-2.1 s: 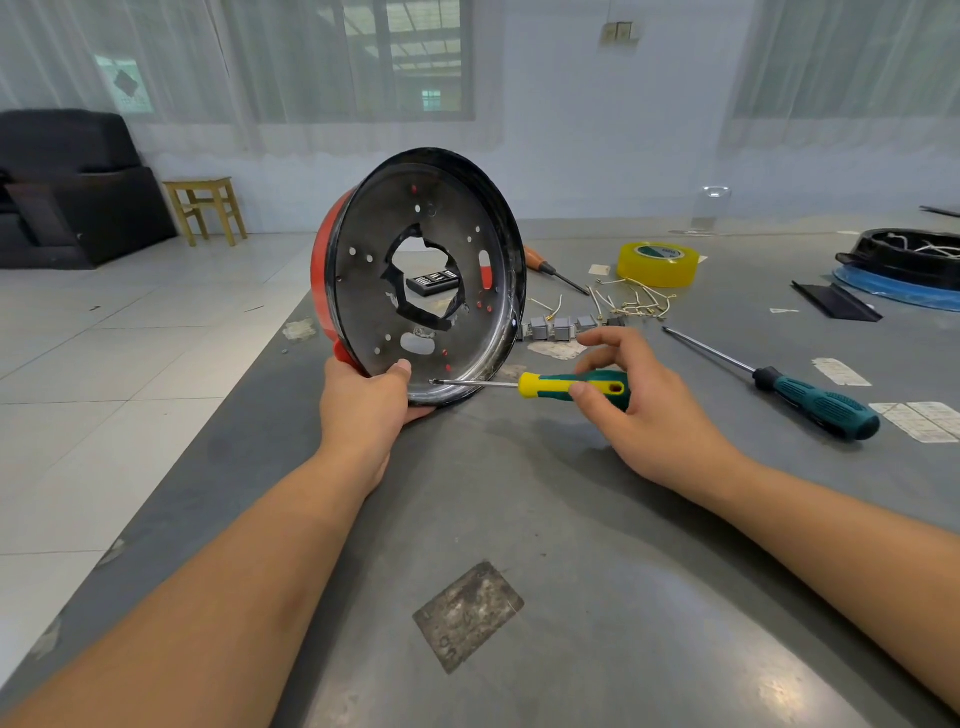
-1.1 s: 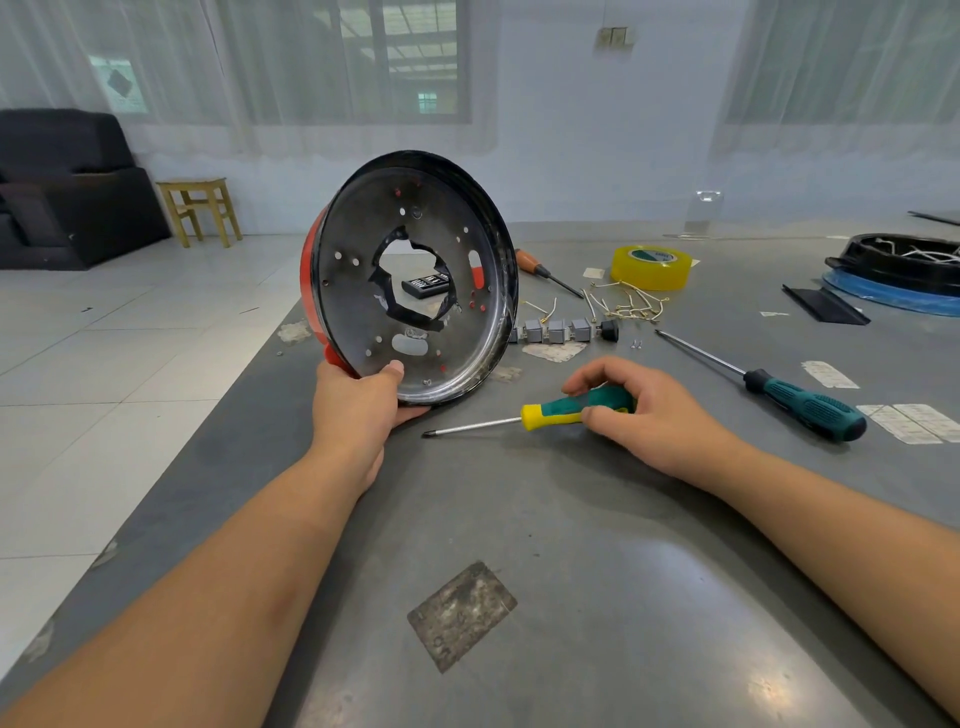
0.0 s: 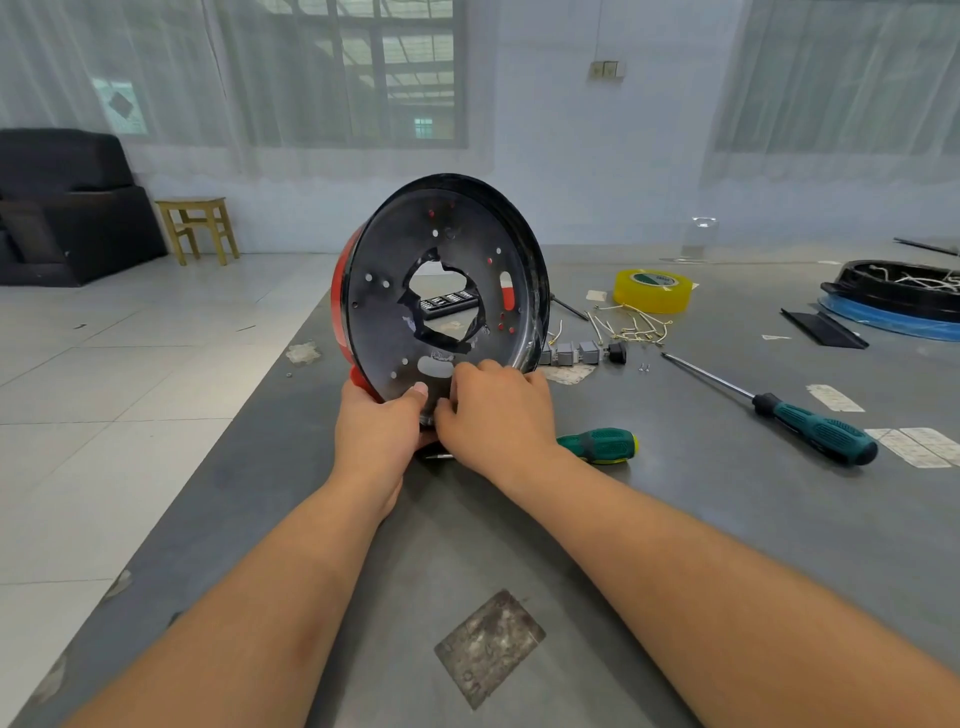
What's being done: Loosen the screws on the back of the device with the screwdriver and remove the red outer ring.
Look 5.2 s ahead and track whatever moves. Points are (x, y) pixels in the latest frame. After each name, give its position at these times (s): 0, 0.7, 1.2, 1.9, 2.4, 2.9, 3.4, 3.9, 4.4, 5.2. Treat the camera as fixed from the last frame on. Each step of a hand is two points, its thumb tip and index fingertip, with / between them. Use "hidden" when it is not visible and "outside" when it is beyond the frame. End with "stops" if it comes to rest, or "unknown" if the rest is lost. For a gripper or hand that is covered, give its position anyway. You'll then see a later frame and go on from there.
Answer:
round black metal plate: (446, 299) (451, 300) (448, 301) (460, 304) (448, 304) (444, 305) (447, 303) (447, 301) (479, 298) (443, 281)
red plastic ring: (341, 300) (345, 303) (341, 303) (354, 305) (345, 301) (342, 301) (343, 299) (355, 371) (562, 313) (502, 344)
left hand: (419, 386)/(400, 356) (422, 388)/(405, 357) (422, 386)/(401, 359) (426, 389)/(406, 361) (420, 385)/(401, 356) (420, 384)/(398, 353) (422, 382)/(404, 351) (410, 363)/(402, 350) (377, 321)/(411, 354) (422, 340)/(423, 351)
right hand: (444, 393)/(460, 392) (447, 395)/(465, 400) (452, 391)/(463, 399) (455, 410)/(466, 405) (500, 379)/(479, 376) (666, 375)/(662, 374) (664, 366)/(656, 354) (642, 323)/(635, 324) (566, 317)/(556, 333) (516, 337)/(503, 352)

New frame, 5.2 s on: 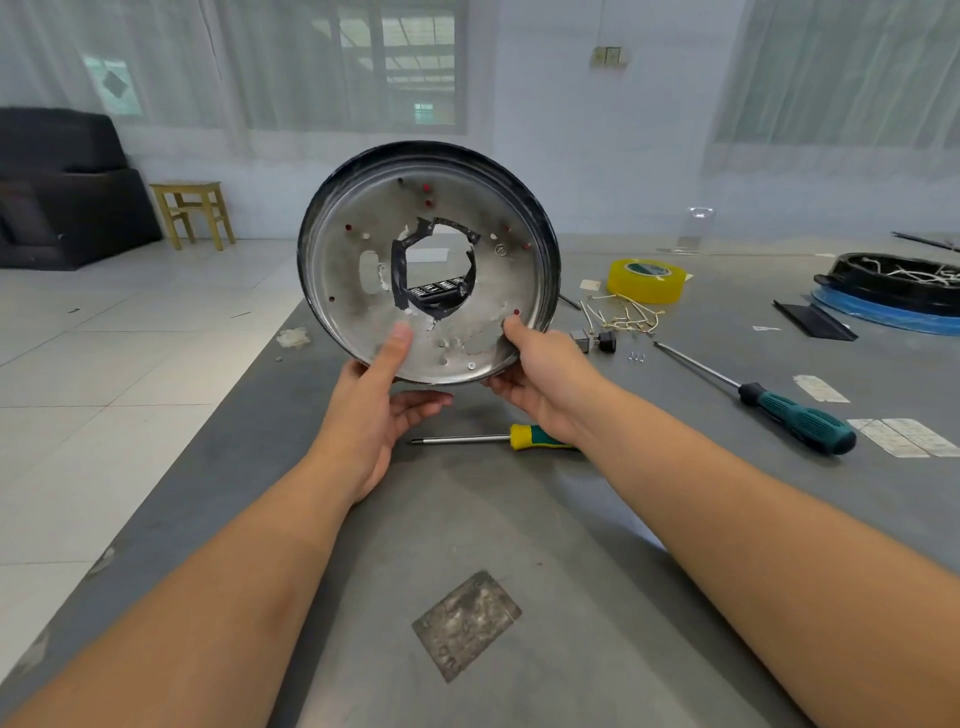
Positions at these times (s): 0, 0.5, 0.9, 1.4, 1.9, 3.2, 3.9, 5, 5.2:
round black metal plate: (430, 266) (397, 264) (402, 275) (394, 278) (395, 281) (421, 280) (417, 284) stops
red plastic ring: (489, 330) (455, 347) (452, 356) (444, 357) (441, 360) (316, 265) (312, 273) stops
green and yellow screwdriver: (525, 437) (525, 437) (529, 436) (529, 404) (534, 401) (518, 417) (526, 390) (531, 389) (526, 383)
small metal screw: hidden (437, 368) (434, 374) (425, 378) (425, 382) (428, 385) stops
left hand: (407, 324)/(410, 337) (401, 358)/(387, 350) (407, 368)/(388, 354) (400, 380)/(382, 362) (399, 383)/(380, 365) (399, 374)/(360, 348) stops
right hand: (504, 323)/(490, 338) (517, 322)/(518, 341) (564, 444)/(563, 429) (570, 422)/(564, 401) (565, 416)/(568, 404) (536, 438)/(553, 421) (532, 395)/(545, 365) (580, 370)/(581, 347) (565, 383)/(577, 357)

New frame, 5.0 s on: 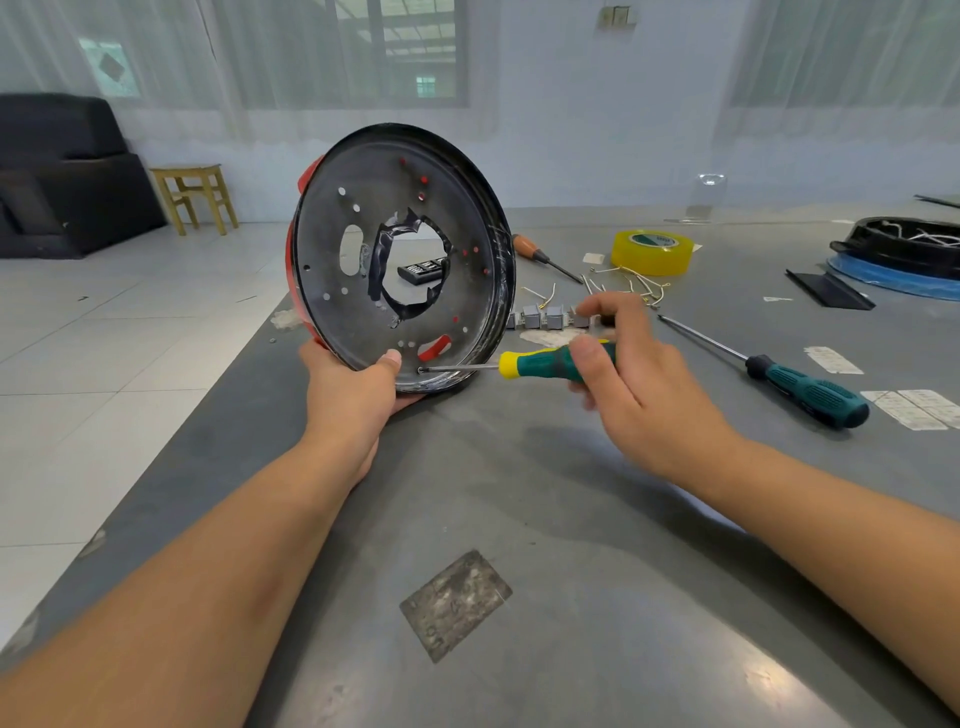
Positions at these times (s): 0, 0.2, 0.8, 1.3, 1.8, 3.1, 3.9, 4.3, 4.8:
green and yellow screwdriver: (525, 365) (520, 359) (525, 366) (525, 361) (526, 364) (529, 365) (563, 371) (540, 418) (483, 429)
right hand: (573, 344)/(576, 320) (559, 358)/(572, 330) (568, 357)/(569, 323) (569, 356)/(572, 321) (571, 377)/(570, 321) (561, 378)/(568, 325) (607, 367)/(596, 337) (589, 420)/(565, 399) (478, 375)/(493, 375)

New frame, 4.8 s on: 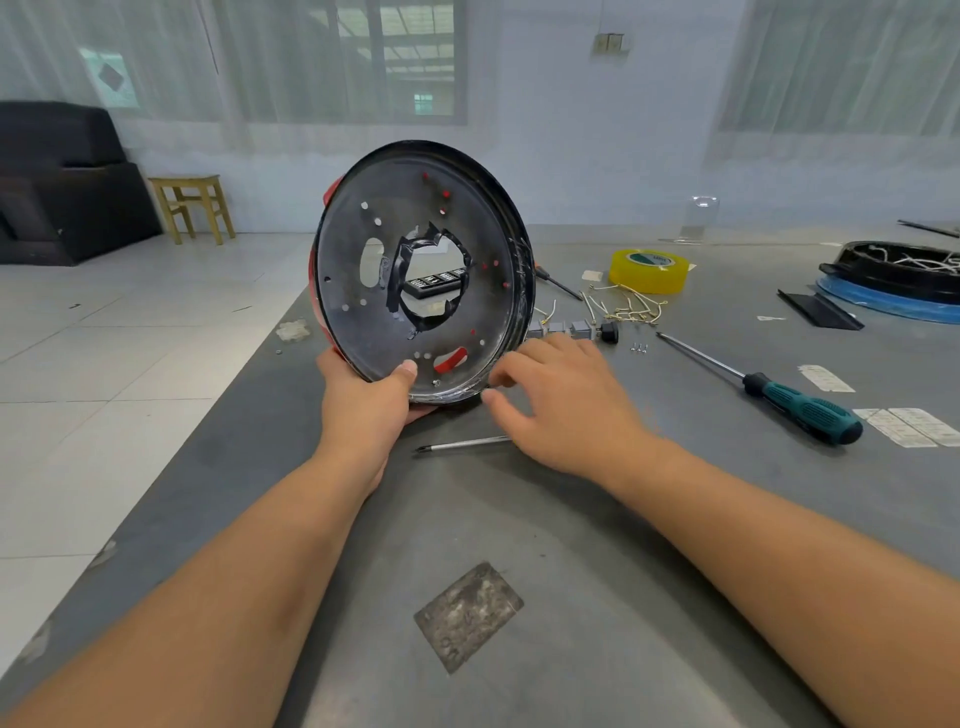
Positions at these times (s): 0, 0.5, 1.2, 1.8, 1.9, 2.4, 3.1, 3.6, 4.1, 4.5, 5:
round black metal plate: (426, 275) (435, 271) (443, 272) (445, 276) (446, 275) (447, 274) (435, 277) (434, 279) (435, 277) (434, 277) (421, 274)
red plastic ring: (315, 270) (323, 268) (331, 266) (335, 268) (336, 269) (336, 268) (325, 270) (324, 271) (324, 269) (324, 265) (309, 267)
green and yellow screwdriver: (487, 441) (487, 441) (487, 441) (487, 441) (487, 441) (487, 441) (487, 441) (487, 441) (487, 441) (487, 441) (549, 434)
right hand: (487, 389)/(500, 389) (441, 369)/(453, 383) (440, 373)/(462, 383) (438, 385)/(457, 393) (436, 385)/(457, 392) (441, 371)/(463, 392) (464, 369)/(467, 371) (648, 343)/(638, 336) (620, 343)/(620, 340) (624, 333)/(622, 330) (553, 435)/(541, 410)

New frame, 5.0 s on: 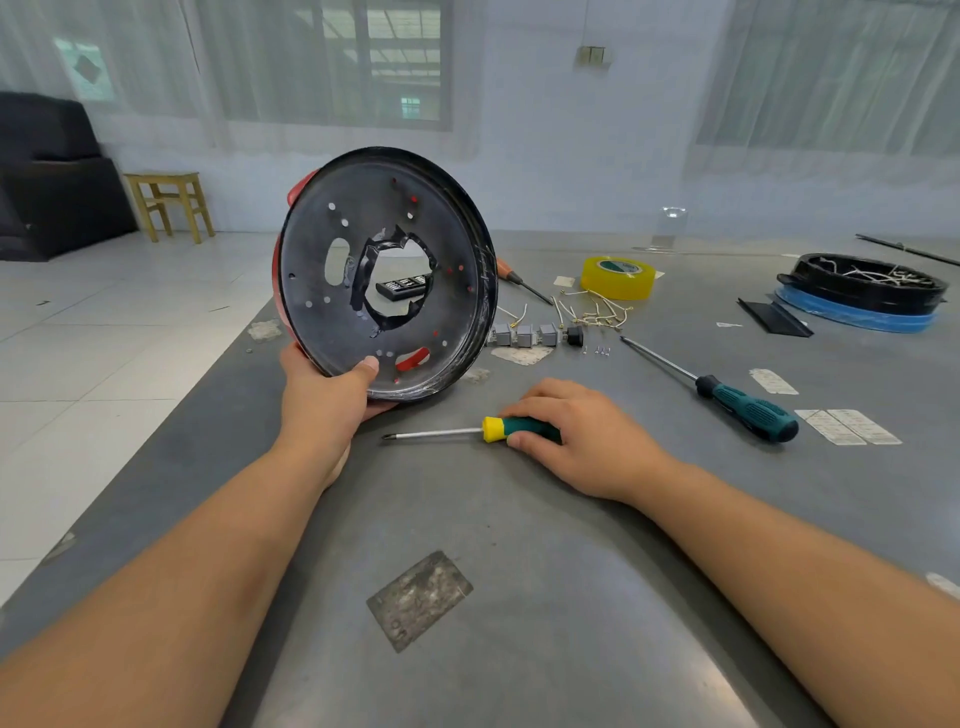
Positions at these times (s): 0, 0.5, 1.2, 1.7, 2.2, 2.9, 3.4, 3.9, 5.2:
round black metal plate: (389, 276) (384, 271) (399, 278) (425, 291) (463, 305) (514, 420) (546, 440) stops
red plastic ring: (278, 267) (281, 196) (307, 192) (436, 380) (406, 345) (356, 288) (366, 292) (355, 261) (258, 431)
green and yellow screwdriver: (502, 429) (689, 354) (673, 369) (682, 373) (696, 378) stops
left hand: (372, 360)/(330, 340) (373, 360)/(334, 339) (381, 363)/(340, 337) (386, 356)/(356, 337) (375, 312)/(406, 343) (283, 301)/(317, 332) (280, 310)/(313, 343) (357, 325)/(340, 320) (246, 493)/(251, 469)
right hand: (512, 432)/(503, 409) (694, 360)/(703, 355) (676, 370)/(689, 377) (607, 364)/(632, 311) (532, 365)/(529, 361) (606, 406)/(595, 412) (653, 413)/(664, 423) (523, 319)/(527, 306) (342, 472)/(339, 411)

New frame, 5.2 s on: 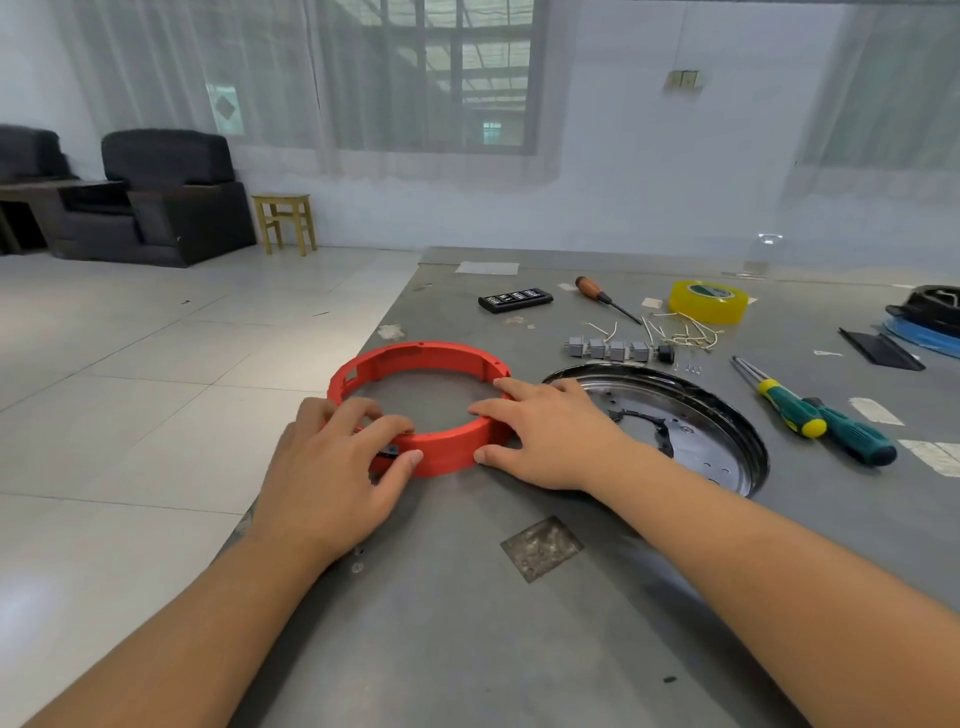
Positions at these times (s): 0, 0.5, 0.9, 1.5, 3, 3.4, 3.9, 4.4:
round black metal plate: (645, 434) (649, 437) (654, 426) (656, 324) (671, 433) (665, 431) (661, 430) (662, 420)
red plastic ring: (422, 405) (434, 404) (438, 405) (438, 405) (444, 402) (452, 418) (457, 407) (466, 403)
left hand: (414, 450)/(407, 436) (420, 456)/(430, 429) (524, 453)/(552, 385) (580, 389)/(569, 363) (509, 419)/(502, 399) (556, 425)/(547, 394) (522, 443)/(520, 425) (523, 429)/(535, 376)
right hand: (474, 446)/(469, 399) (554, 468)/(586, 461) (575, 431)/(608, 448) (750, 325)/(787, 303) (610, 493)/(608, 424) (604, 492)/(601, 414) (623, 489)/(604, 419) (609, 467)/(599, 403)

